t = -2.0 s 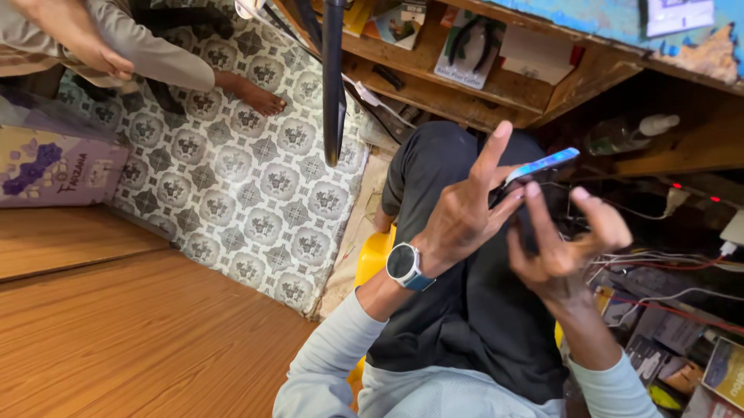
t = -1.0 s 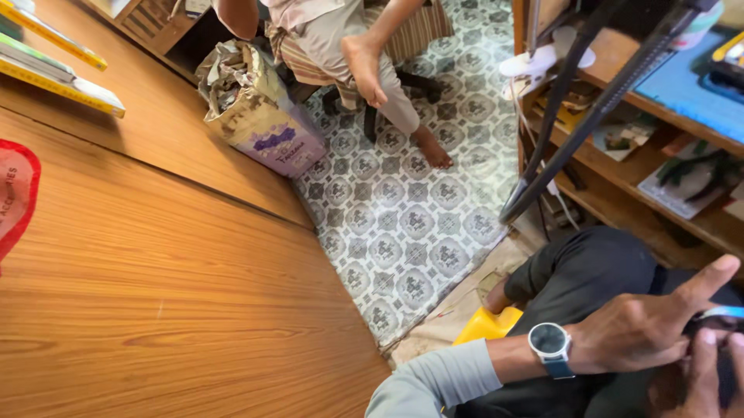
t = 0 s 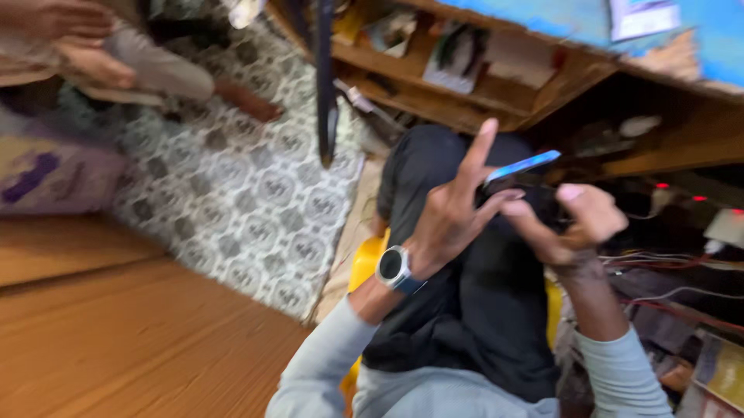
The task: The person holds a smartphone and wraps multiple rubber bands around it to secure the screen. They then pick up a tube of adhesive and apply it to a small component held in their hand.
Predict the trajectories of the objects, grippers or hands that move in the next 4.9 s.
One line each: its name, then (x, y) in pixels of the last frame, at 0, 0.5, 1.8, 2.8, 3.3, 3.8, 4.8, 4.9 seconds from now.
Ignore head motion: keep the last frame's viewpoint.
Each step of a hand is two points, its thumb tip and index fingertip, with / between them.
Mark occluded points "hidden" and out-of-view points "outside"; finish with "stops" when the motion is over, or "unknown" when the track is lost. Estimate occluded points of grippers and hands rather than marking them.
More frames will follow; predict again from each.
blue-edged smartphone: (521, 176) (500, 168) (464, 301) (447, 220) (460, 242) (431, 255) (432, 276) (424, 243)
bunch of colored rubber bands: hidden hidden hidden hidden hidden hidden (542, 283) (529, 266)
left hand: (510, 195)/(483, 132) (467, 149)/(453, 123) (486, 345)/(537, 270) (473, 233)/(475, 162) (464, 245)/(474, 216) (438, 261)/(467, 206) (453, 284)/(476, 238) (457, 263)/(457, 224)
right hand: (516, 200)/(520, 204) (557, 216)/(554, 173) (474, 329)/(459, 292) (493, 254)/(482, 236) outside outside outside outside

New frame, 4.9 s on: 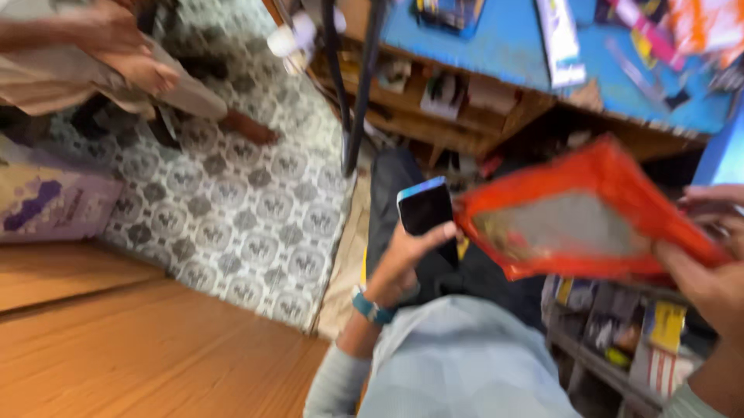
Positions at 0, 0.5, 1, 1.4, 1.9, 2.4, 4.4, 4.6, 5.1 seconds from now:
blue-edged smartphone: (428, 218) (421, 220) (441, 227) (446, 226) (427, 222) (404, 220) (429, 236) (423, 228) (425, 206)
orange plastic pouch with clear window: (581, 221) (505, 254) (512, 301) (505, 291) (526, 275) (509, 238) hidden hidden hidden
bunch of colored rubber bands: (502, 232) (456, 256) (460, 282) (456, 272) (466, 249) (478, 233) (508, 27) stops
left hand: (453, 229)/(450, 204) (438, 226)/(432, 232) (459, 235)/(458, 237) (469, 239)/(468, 235) (447, 256)/(451, 219) (432, 226)/(442, 214) (429, 222)/(448, 214) (422, 211)/(431, 201) (419, 188)/(425, 165)
right hand: (656, 232)/(678, 211) (553, 277)/(560, 272) (530, 336)/(520, 325) (468, 288)/(458, 273) (533, 299)/(514, 278) (532, 255)/(513, 233) unknown

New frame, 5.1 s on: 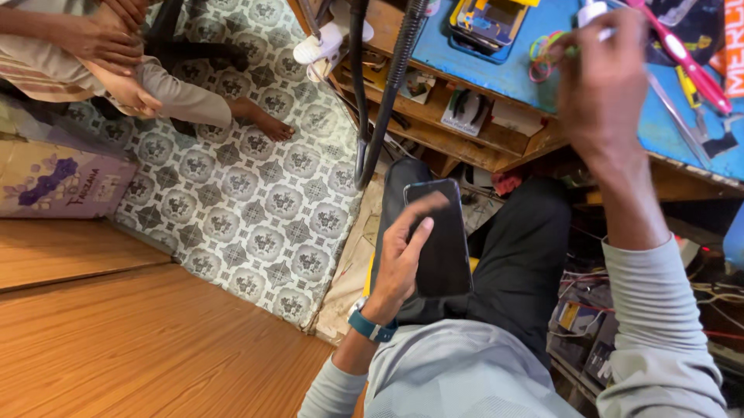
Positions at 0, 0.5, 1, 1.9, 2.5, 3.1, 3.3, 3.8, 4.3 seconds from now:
blue-edged smartphone: (438, 238) (475, 230) (490, 260) (451, 247) (470, 258) (470, 236) (475, 231) (473, 229) (479, 240)
pink rubber band: hidden (499, 252) (534, 257) (505, 236) (504, 259) (480, 221) (483, 217) (461, 203) (468, 204)
left hand: (435, 218)/(443, 195) (481, 242)/(476, 235) (491, 268)/(500, 243) (462, 259)/(468, 223) (462, 290)/(499, 224) (484, 260)/(451, 199) (491, 249)/(453, 187) (423, 201)/(447, 204) (445, 210)/(453, 187)
right hand: (564, 51)/(577, 52) (525, 267)/(518, 271) (511, 293)/(526, 243) (560, 268)/(557, 275) (519, 248)/(494, 244) (492, 241)/(511, 236) (494, 247)/(523, 228) (492, 252)/(499, 220) (501, 262)/(491, 233)

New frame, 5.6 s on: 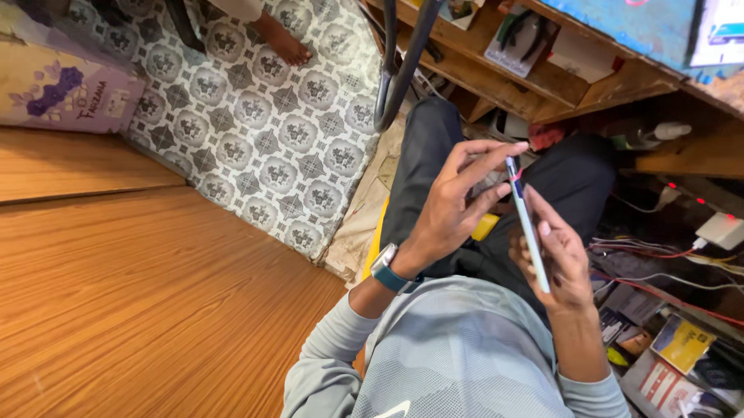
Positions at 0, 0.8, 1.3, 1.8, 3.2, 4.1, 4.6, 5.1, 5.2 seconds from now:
blue-edged smartphone: (527, 224) (508, 214) (509, 220) (505, 217) (490, 156) (485, 137) (487, 140) (478, 160) (486, 169)
pink rubber band: (516, 175) (516, 176) (522, 186) (518, 188) (481, 210) (479, 191) (475, 197) (475, 207) (474, 204)
pink rubber band: hidden hidden hidden hidden hidden (568, 201) (552, 204) (498, 209) (507, 222)
left hand: (505, 190)/(520, 148) (484, 180)/(497, 149) (490, 190)/(497, 152) (489, 191)/(499, 152) (414, 133)/(490, 120) (411, 119)/(480, 104) (461, 141)/(476, 101) (496, 183)/(491, 176) (496, 199)/(493, 175)
right hand: (547, 223)/(524, 188) (562, 194)/(571, 155) (566, 182)/(568, 160) (557, 195)/(587, 153) (652, 17)/(651, 11) (589, 190)/(584, 199) (570, 197)/(566, 202) (549, 272)/(531, 272) (544, 275)/(525, 266)

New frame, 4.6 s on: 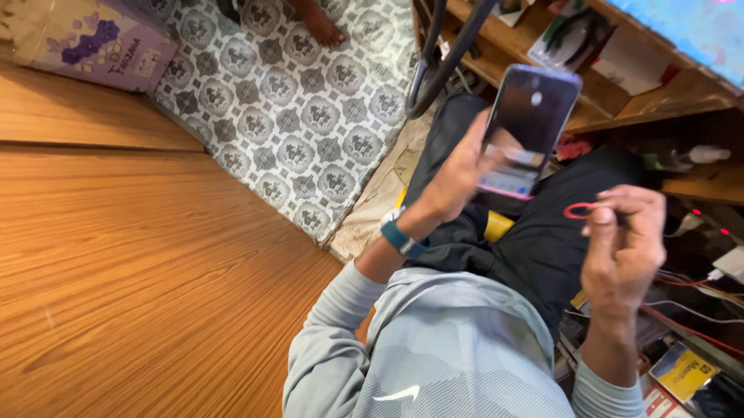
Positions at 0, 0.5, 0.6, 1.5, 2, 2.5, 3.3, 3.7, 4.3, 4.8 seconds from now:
blue-edged smartphone: (525, 137) (510, 158) (518, 167) (520, 188) (515, 185) (548, 201) (521, 212) (551, 184) (541, 196) (523, 216)
pink rubber band: (505, 193) (501, 204) (501, 201) (500, 168) (493, 162) hidden hidden hidden hidden hidden
pink rubber band: (580, 210) (526, 207) (534, 220) hidden hidden hidden (574, 194) (576, 206) (561, 207) (564, 228)
left hand: (501, 133)/(518, 98) (526, 183)/(522, 175) (525, 198)/(524, 174) (456, 101)/(529, 145) (448, 95)/(518, 143) (536, 214)/(555, 184) (540, 234)/(554, 178) (561, 218)/(560, 139) (534, 230)/(561, 143) (529, 237)/(589, 195)
right hand: (600, 205)/(595, 210) (573, 274)/(552, 273) (568, 276)/(547, 267) (553, 226)/(545, 191) (564, 228)/(544, 202) (653, 215)/(656, 189) (594, 222)/(582, 222) (630, 233)/(644, 191) (544, 243)/(567, 193) (554, 220)/(558, 192)

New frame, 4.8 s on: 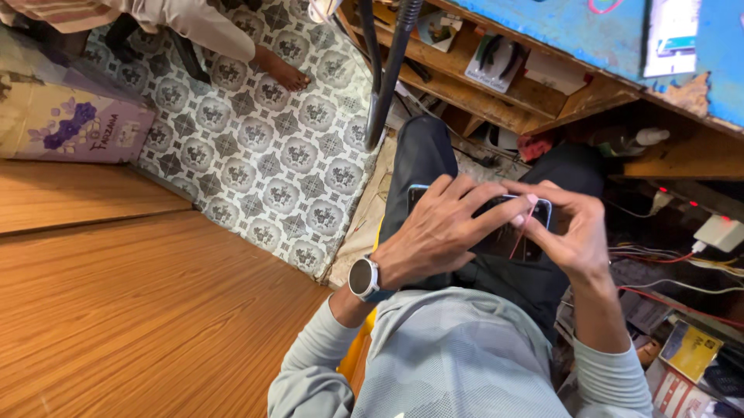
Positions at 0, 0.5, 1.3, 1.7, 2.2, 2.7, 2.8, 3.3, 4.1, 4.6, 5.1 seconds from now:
blue-edged smartphone: (482, 223) (482, 188) (488, 199) (515, 225) (501, 208) (444, 190) (441, 189) (476, 165) (520, 234) (521, 189) (504, 169)
pink rubber band: hidden hidden hidden (491, 264) (484, 247) (435, 235) (434, 234) hidden hidden (474, 218) (478, 216)
pink rubber band: (522, 229) (502, 172) (522, 188) (537, 191) (515, 167) (451, 151) (450, 151) (489, 135) (520, 146) (536, 152) (516, 137)
yellow-green rubber band: hidden hidden hidden hidden hidden hidden hidden (501, 198) (537, 217) (507, 190) (558, 216)
left hand: (491, 242)/(530, 195) (503, 216)/(477, 142) (507, 231)/(505, 147) (490, 207)/(498, 185) (479, 203)/(489, 178) (427, 192)/(438, 163) (428, 192)/(432, 157) (492, 212)/(485, 181) (505, 238)/(518, 227) (503, 234)/(496, 170) (505, 231)/(485, 155)
right hand: (514, 221)/(513, 194) (501, 210)/(529, 195) (522, 221)/(549, 183) (552, 218)/(578, 178) (518, 207)/(556, 175) outside outside (517, 203)/(521, 193) (527, 248)/(548, 203) (519, 236)/(519, 228) (613, 257)/(607, 238)

